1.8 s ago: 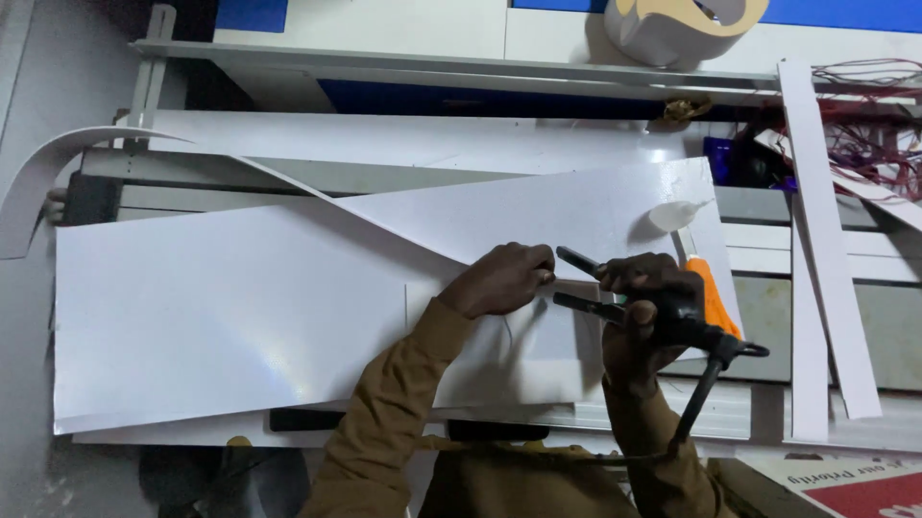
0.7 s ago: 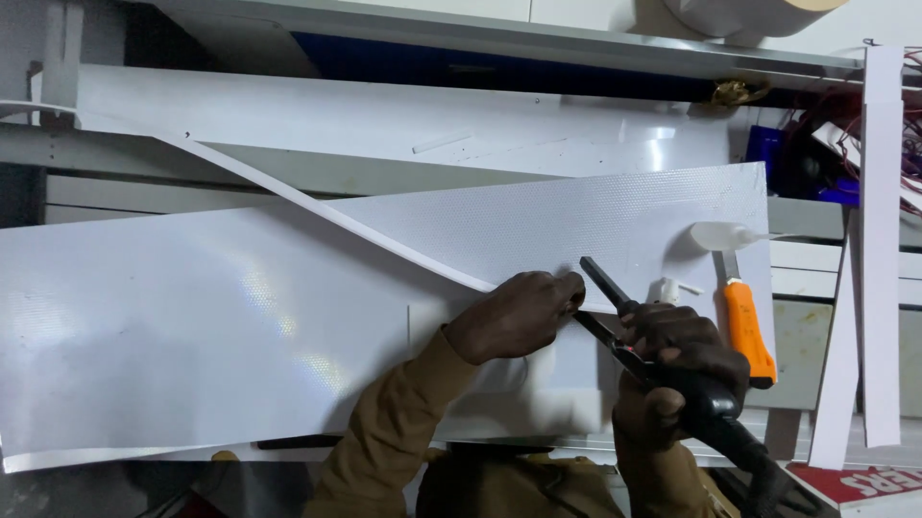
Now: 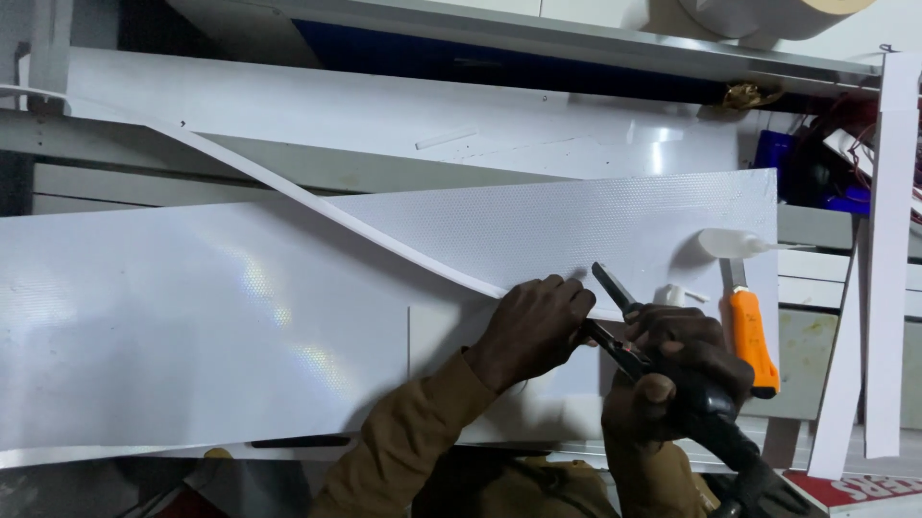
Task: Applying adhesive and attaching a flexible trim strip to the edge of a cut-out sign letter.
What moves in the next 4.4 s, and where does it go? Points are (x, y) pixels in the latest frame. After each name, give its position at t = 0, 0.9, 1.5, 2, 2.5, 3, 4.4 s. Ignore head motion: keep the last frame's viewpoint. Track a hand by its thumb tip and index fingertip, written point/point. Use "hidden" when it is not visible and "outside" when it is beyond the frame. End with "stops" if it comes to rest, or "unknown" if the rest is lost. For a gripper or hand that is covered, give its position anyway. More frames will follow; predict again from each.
long white flexible trim strip: (324, 209) (322, 206) (325, 208) (303, 199) (284, 209) (286, 214) (286, 218)
left hand: (592, 336)/(578, 311) (586, 317)/(575, 316) (573, 310)/(570, 326) (585, 317)/(578, 317) (587, 332)/(578, 319) (584, 338)/(577, 324) (574, 347)/(586, 319)
right hand: (661, 386)/(680, 356) (663, 395)/(650, 353) (631, 385)/(685, 343) (627, 396)/(663, 327) (638, 394)/(662, 327) (637, 385)/(669, 330) (634, 378)/(678, 326)

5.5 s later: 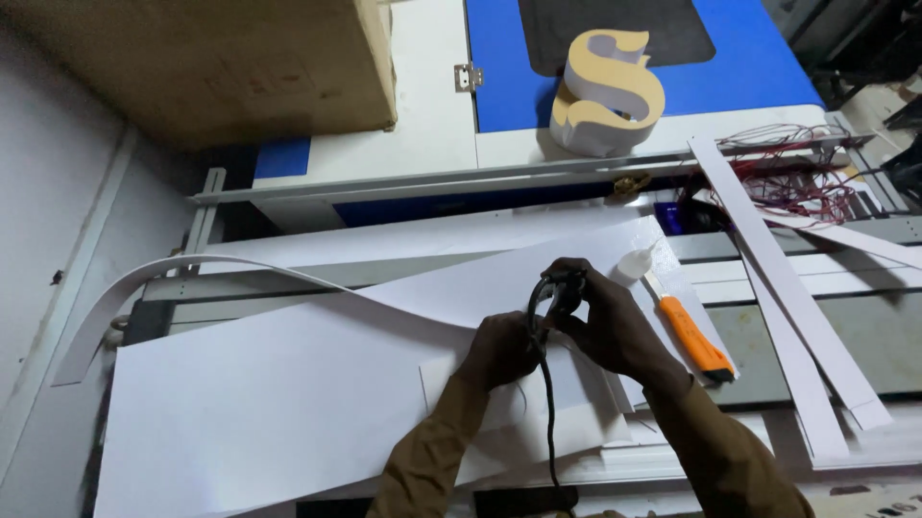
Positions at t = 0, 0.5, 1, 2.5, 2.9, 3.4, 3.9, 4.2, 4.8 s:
black hair straightener: (559, 296) (557, 291) (558, 287) (567, 253) (593, 291) (864, 343) (731, 293) (711, 272) (711, 272)
long white flexible trim strip: (324, 285) (320, 282) (333, 276) (352, 247) (357, 259) (354, 256) (355, 262) (357, 272) (352, 264)
white cut-out letter E: (519, 414) (519, 414) (519, 414) (504, 366) (504, 374) (493, 377) (501, 382) (508, 382) (499, 371)
left hand: (544, 340)/(537, 334) (523, 336)/(523, 344) (523, 346)/(531, 328) (528, 308)/(514, 285) (519, 313)/(508, 299) (518, 330)/(503, 308) (523, 324)/(505, 317) (527, 318)/(518, 316) (495, 304)/(496, 300)
right hand: (549, 318)/(543, 263) (547, 321)/(548, 272) (548, 322)/(549, 274) (555, 277)/(558, 228) (575, 298)/(598, 255) (828, 338)/outside (739, 329)/(772, 309) (778, 355)/(757, 334) (586, 393)/(585, 383)

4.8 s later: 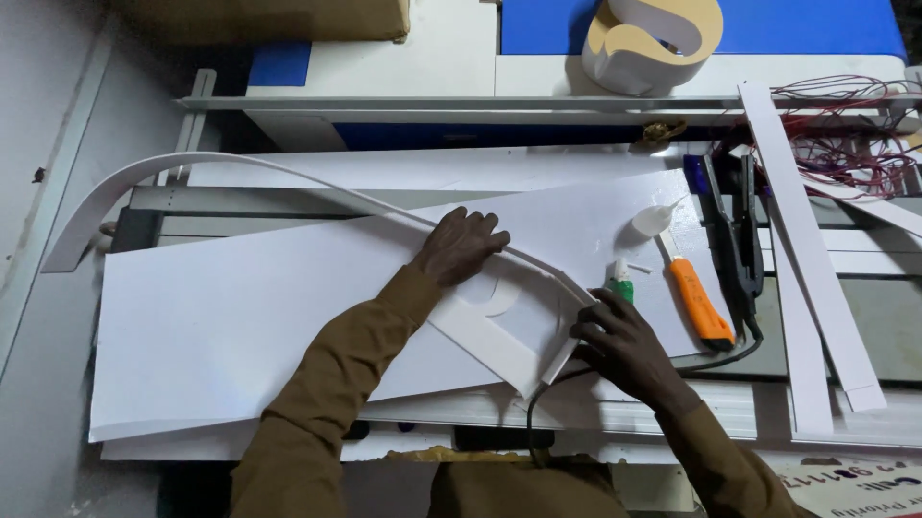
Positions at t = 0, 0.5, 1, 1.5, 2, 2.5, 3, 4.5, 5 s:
long white flexible trim strip: (343, 191) (325, 239) (347, 247) (370, 263) (382, 237) (410, 213) (393, 240) (434, 200) (412, 211)
white cut-out letter E: (490, 317) (513, 251) (509, 258) (509, 258) (509, 258) (509, 258) (509, 258) (482, 318) (481, 343)
left hand: (494, 248)/(495, 245) (534, 298)/(528, 296) (547, 318)/(546, 309) (545, 316)/(551, 310) (546, 284)/(548, 290) (559, 262)/(559, 270) (546, 307)/(549, 301) (544, 271)/(547, 276) (546, 291)/(557, 294)
right hand: (575, 348)/(575, 339) (566, 339)/(558, 326) (571, 332)/(576, 319) (569, 326)/(574, 312) (569, 323)/(572, 312) (570, 319)/(572, 309) (570, 318)/(573, 304) (586, 304)/(575, 282) (610, 311)/(601, 294)

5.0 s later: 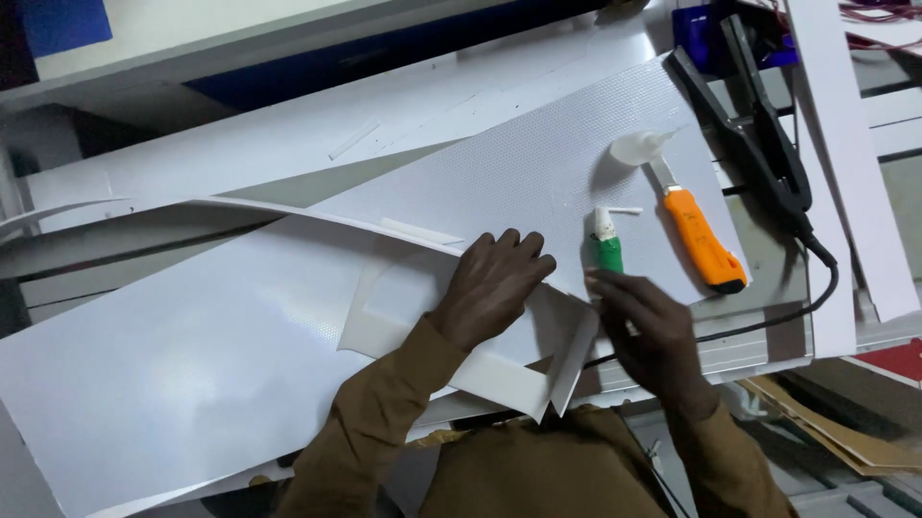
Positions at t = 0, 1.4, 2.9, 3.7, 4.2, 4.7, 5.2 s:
black hair straightener: (756, 144) (836, 186) (623, 247) (706, 332) (595, 343) (545, 329) (527, 321)
long white flexible trim strip: (324, 216) (281, 221) (226, 195) (239, 177) (257, 175) (284, 176) (294, 182)
white cut-out letter E: (458, 342) (455, 324) (453, 342) (446, 339) stops
left hand: (522, 273)/(535, 278) (528, 279)/(528, 278) (519, 284)/(512, 285) (504, 268)/(514, 281) (502, 266)/(506, 284) (502, 261)/(500, 282) (494, 260)/(500, 281)
right hand: (603, 299)/(590, 284) (889, 274)/outside (607, 284)/(648, 313) (657, 325)/(723, 286) (542, 340)/(587, 299) (522, 366)/(557, 326) (515, 366)/(545, 320)

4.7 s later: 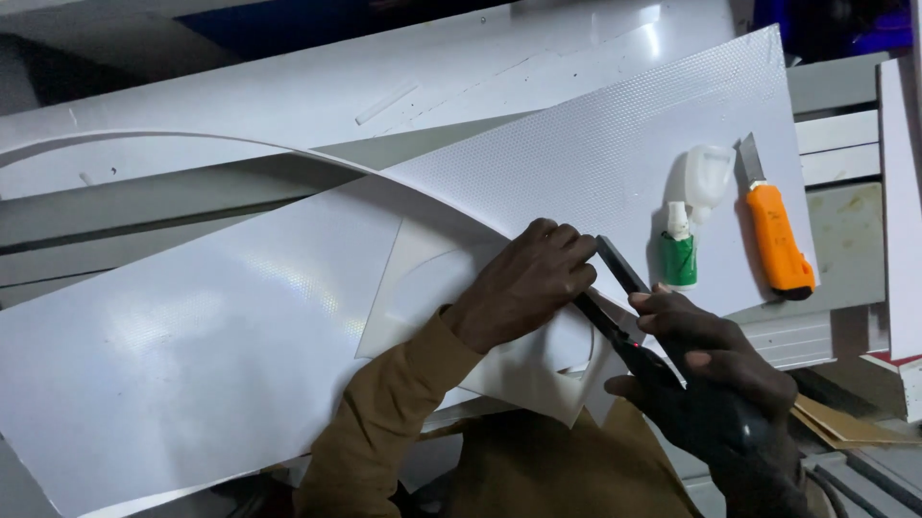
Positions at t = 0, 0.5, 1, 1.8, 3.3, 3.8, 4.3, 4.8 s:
black hair straightener: (674, 367) (660, 360) (655, 352) (660, 337) (673, 360) (694, 367) stops
long white flexible trim strip: (317, 154) (328, 161) (333, 160) (333, 161) (242, 152) (238, 149) (243, 149) (253, 155)
left hand: (568, 262)/(566, 286) (558, 260)/(567, 284) (557, 274)/(576, 289) (557, 272)/(571, 288) (591, 284)/(586, 259) (590, 284)/(586, 277) (589, 285)/(580, 278) (588, 292)/(574, 285)
right hand: (619, 394)/(685, 362) (614, 395)/(679, 359) (604, 384)/(689, 350) (616, 367)/(659, 314) (605, 358)/(652, 323) (611, 368)/(666, 332) (612, 362)/(674, 319) (617, 366)/(680, 324)

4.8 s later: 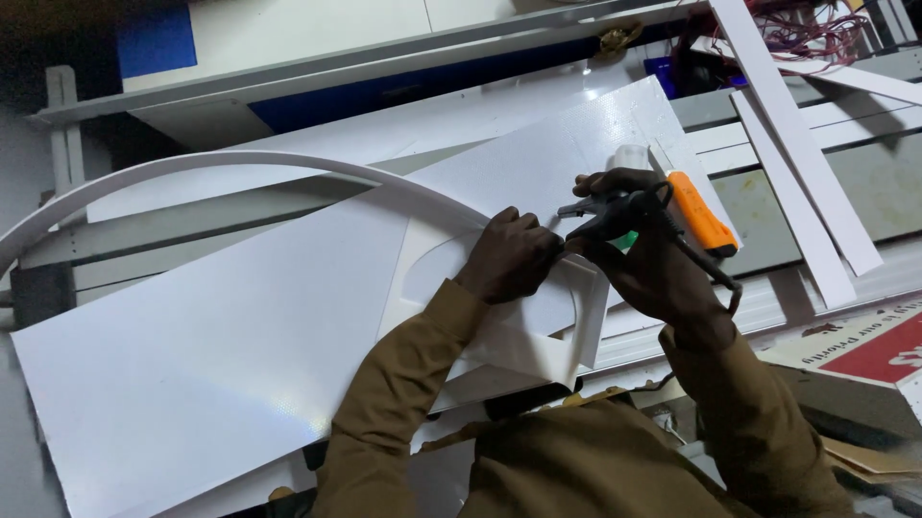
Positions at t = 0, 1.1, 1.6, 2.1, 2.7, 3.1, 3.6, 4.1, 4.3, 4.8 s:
black hair straightener: (612, 216) (615, 219) (620, 243) (850, 129) (756, 200) (756, 200) (756, 200) (756, 200) (756, 200) hidden
long white flexible trim strip: (305, 161) (306, 162) (306, 162) (319, 163) (331, 177) (344, 224) (368, 253) (367, 258) (366, 263) (367, 268)
white cut-out letter E: (490, 322) (490, 322) (490, 322) (493, 313) (492, 319) (491, 241) (509, 228) (498, 221) stops
left hand: (558, 257)/(547, 257) (552, 257)/(551, 253) (548, 250)/(550, 244) (529, 240)/(546, 245) (523, 241)/(530, 256) (560, 263)/(563, 257) (544, 272)/(555, 284) (585, 259)/(574, 266) (583, 259)/(573, 266) (565, 259)/(567, 242)
right hand: (569, 245)/(594, 185) (570, 248)/(596, 187) (586, 271)/(611, 214) (911, 204)/(907, 179) (770, 250)/(784, 245) (606, 273)/(613, 276) (602, 297)/(598, 280) (592, 304)/(586, 282) (592, 304)/(586, 278) (593, 288)/(585, 272)

